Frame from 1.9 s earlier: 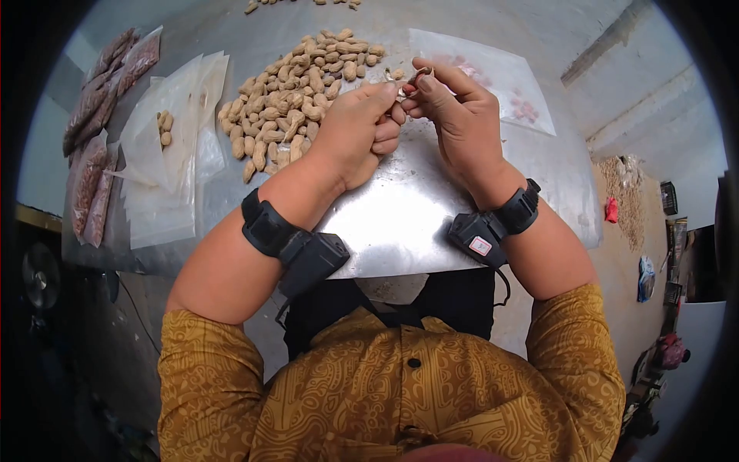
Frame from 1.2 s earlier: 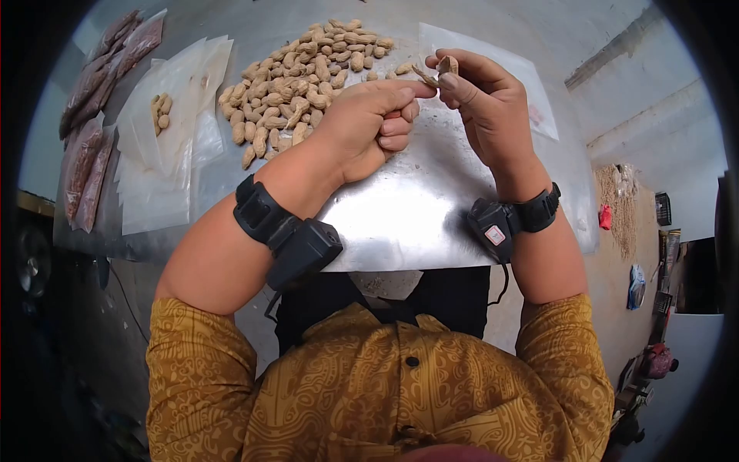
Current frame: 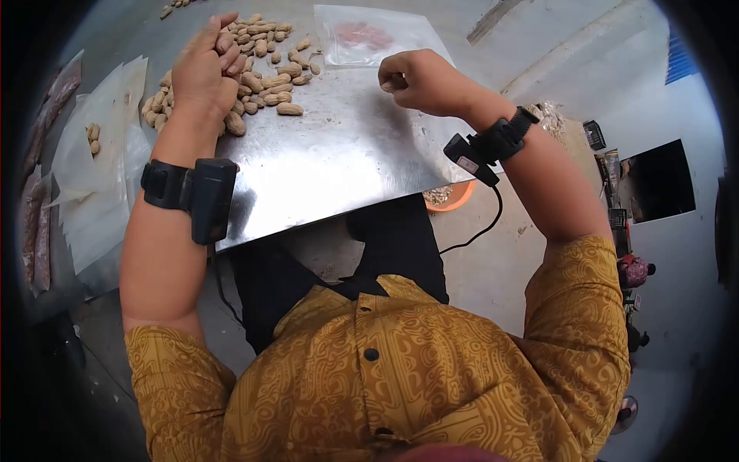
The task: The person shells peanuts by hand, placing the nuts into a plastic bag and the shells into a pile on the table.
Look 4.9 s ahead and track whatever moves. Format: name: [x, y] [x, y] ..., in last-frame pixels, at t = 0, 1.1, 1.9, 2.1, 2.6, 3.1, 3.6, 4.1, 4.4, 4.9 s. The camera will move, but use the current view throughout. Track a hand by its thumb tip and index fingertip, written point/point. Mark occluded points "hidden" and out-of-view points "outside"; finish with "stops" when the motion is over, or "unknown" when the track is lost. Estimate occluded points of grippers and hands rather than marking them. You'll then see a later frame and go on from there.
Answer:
peanut pod: [290, 110] [287, 108] [324, 41] [320, 45] [315, 41] [304, 34] [295, 38] outside [519, 47] hidden
handful of red peanut kernels: hidden [224, 54] [283, 58] hidden hidden hidden [290, 60] [278, 73] hidden hidden
left hand: [216, 19]/[236, 16] [223, 18]/[241, 19] [325, 45]/[327, 39] [321, 54]/[319, 52] [314, 39]/[321, 45] [296, 33]/[310, 41] [282, 43]/[292, 50] [282, 44]/[304, 38] [262, 20]/[275, 23] [244, 19]/[257, 24]
right hand: [399, 89]/[391, 83] [290, 105]/[286, 94] [326, 40]/[323, 31] [322, 39]/[319, 43] [326, 35]/[315, 36] [318, 38]/[312, 38] [315, 51]/[308, 34] outside [523, 45]/[525, 44] [416, 23]/[410, 17]

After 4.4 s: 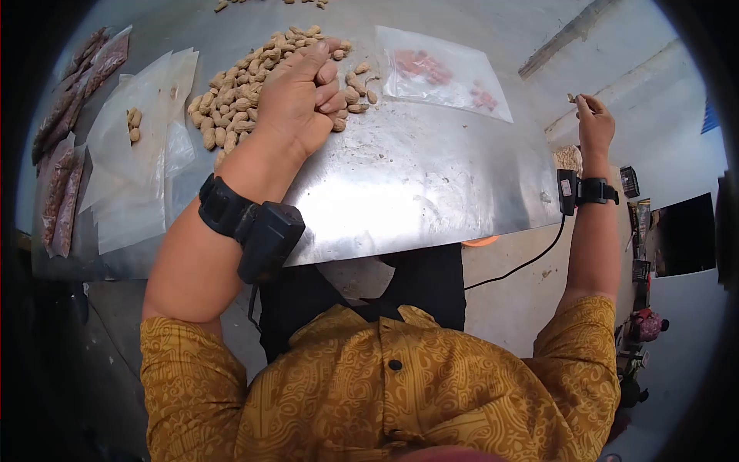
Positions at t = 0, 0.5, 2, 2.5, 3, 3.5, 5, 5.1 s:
peanut pod: hidden hidden [381, 87] [385, 70] [357, 75] [562, 64] hidden hidden
left hand: [324, 42]/[337, 46] [305, 38]/[319, 45] [384, 89]/[379, 96] [365, 63]/[374, 72] [345, 69]/[354, 83] [351, 62]/[367, 68] [339, 56]/[345, 48] [359, 64]/[366, 58]
right hand: [577, 97]/[579, 96] [480, 68]/[474, 59] [381, 103]/[366, 73] [385, 80]/[383, 50] [371, 92]/[347, 67] [566, 66]/[574, 47] [374, 60]/[365, 55] [378, 66]/[370, 59]

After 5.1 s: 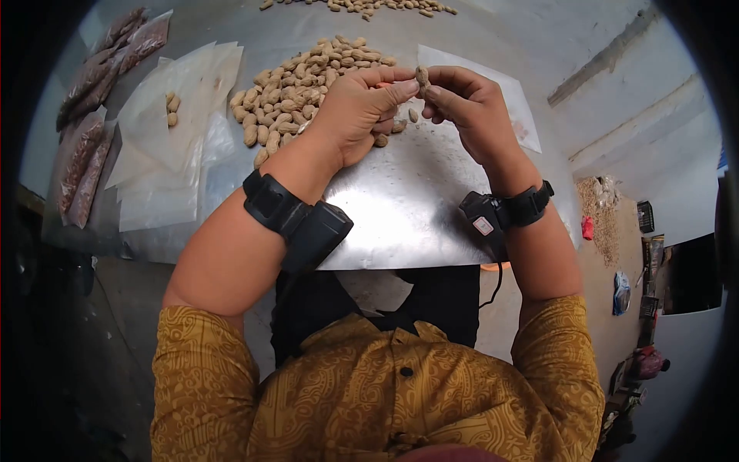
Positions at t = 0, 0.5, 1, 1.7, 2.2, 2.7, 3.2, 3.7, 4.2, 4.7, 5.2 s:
clear plastic bag of kernels: [506, 92] [506, 92] [506, 92] [506, 92] [506, 92] [506, 92] [506, 92] [506, 92] [506, 92] [550, 110] [540, 105]
peanut pod: [421, 79] [428, 99] [422, 100] [435, 80] [402, 82] [620, 171] hidden hidden hidden hidden hidden
handful of red peanut kernels: hidden [400, 98] [395, 100] [389, 106] [386, 110] hidden hidden hidden hidden [436, 85] [432, 86]
left hand: [412, 84]/[417, 78] [427, 101]/[426, 97] [420, 97]/[416, 99] [401, 75]/[416, 85] [387, 79]/[386, 93] [388, 64]/[384, 88] [355, 59]/[362, 76] [368, 48]/[376, 69] [379, 56]/[385, 72] [417, 36]/[421, 50] [413, 24]/[425, 35]
right hand: [429, 88]/[420, 79] [428, 107]/[422, 105] [422, 106]/[414, 113] [449, 81]/[429, 80] [403, 88]/[403, 84] [625, 174]/[629, 163] [604, 225]/[608, 216] [504, 210]/[492, 188] [424, 82]/[428, 78] [442, 79]/[446, 70] [449, 80]/[451, 74]

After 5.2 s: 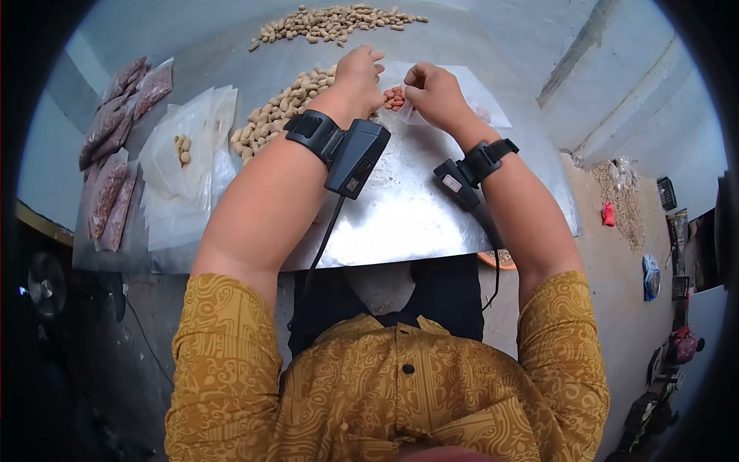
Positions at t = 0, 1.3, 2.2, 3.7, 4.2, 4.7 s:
clear plastic bag of kernels: [468, 92] [424, 87] [448, 92] [415, 81] stops
handful of red peanut kernels: [394, 98] hidden [435, 89] [410, 73] stops
peanut pod: hidden hidden hidden hidden [353, 141] [352, 118]
left hand: [366, 47]/[382, 53] [322, 94]/[334, 86] [340, 99]/[347, 88] [332, 98]/[336, 84] [344, 104]/[347, 91] [338, 97]/[339, 88]
right hand: [407, 90]/[410, 84] [425, 73]/[419, 67] [447, 123]/[440, 117] [351, 148]/[340, 143] [361, 149]/[357, 144] [360, 124]/[359, 119]

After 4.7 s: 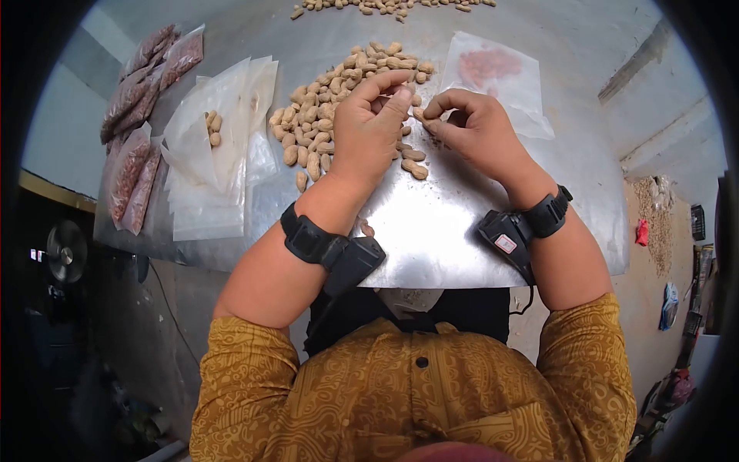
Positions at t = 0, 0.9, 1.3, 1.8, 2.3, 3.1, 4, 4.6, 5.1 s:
peanut pod: [424, 117] [422, 118] [419, 120] [425, 106] [448, 128] [436, 97] [448, 137] [466, 169] [466, 169]
peanut pod: [415, 170] [415, 170] [415, 170] [415, 170] [415, 170] [415, 170] [415, 170] [426, 172] [434, 145]
left hand: [411, 92]/[411, 79] [422, 113]/[424, 121] [424, 112]/[426, 123] [413, 98]/[424, 108] [443, 130]/[458, 112] [431, 128]/[450, 110] [419, 133]/[423, 112] [429, 171]/[441, 154] [430, 156]/[437, 139]
right hand: [433, 126]/[432, 120] [430, 131]/[416, 101] [427, 130]/[416, 100] [437, 108]/[430, 85] [446, 104]/[420, 96] [444, 102]/[428, 100] [471, 140]/[470, 138] [482, 135]/[477, 133] [452, 132]/[451, 133]

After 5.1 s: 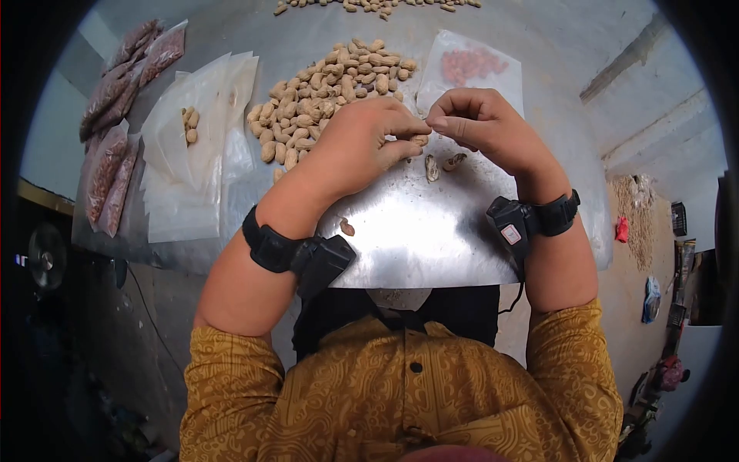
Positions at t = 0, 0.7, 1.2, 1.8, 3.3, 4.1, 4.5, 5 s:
peanut pod: [418, 140] [420, 107] [410, 113] [419, 88] [432, 166] stops
peanut pod: [399, 148] [399, 148] [399, 148] [399, 148] [423, 105] [413, 88] [426, 99] [436, 118]
left hand: [412, 151]/[420, 134] [419, 113]/[418, 103] [414, 108]/[413, 119] [416, 105]/[417, 93] [419, 117]/[415, 109] [413, 102]/[418, 99] [420, 113]/[422, 93] [419, 119]/[434, 101]
right hand: [436, 127]/[435, 128] [430, 112]/[426, 120] [418, 125]/[420, 131] [435, 89]/[421, 105] [428, 105]/[424, 103] [439, 91]/[424, 90] [438, 91]/[415, 91] [443, 91]/[432, 102]

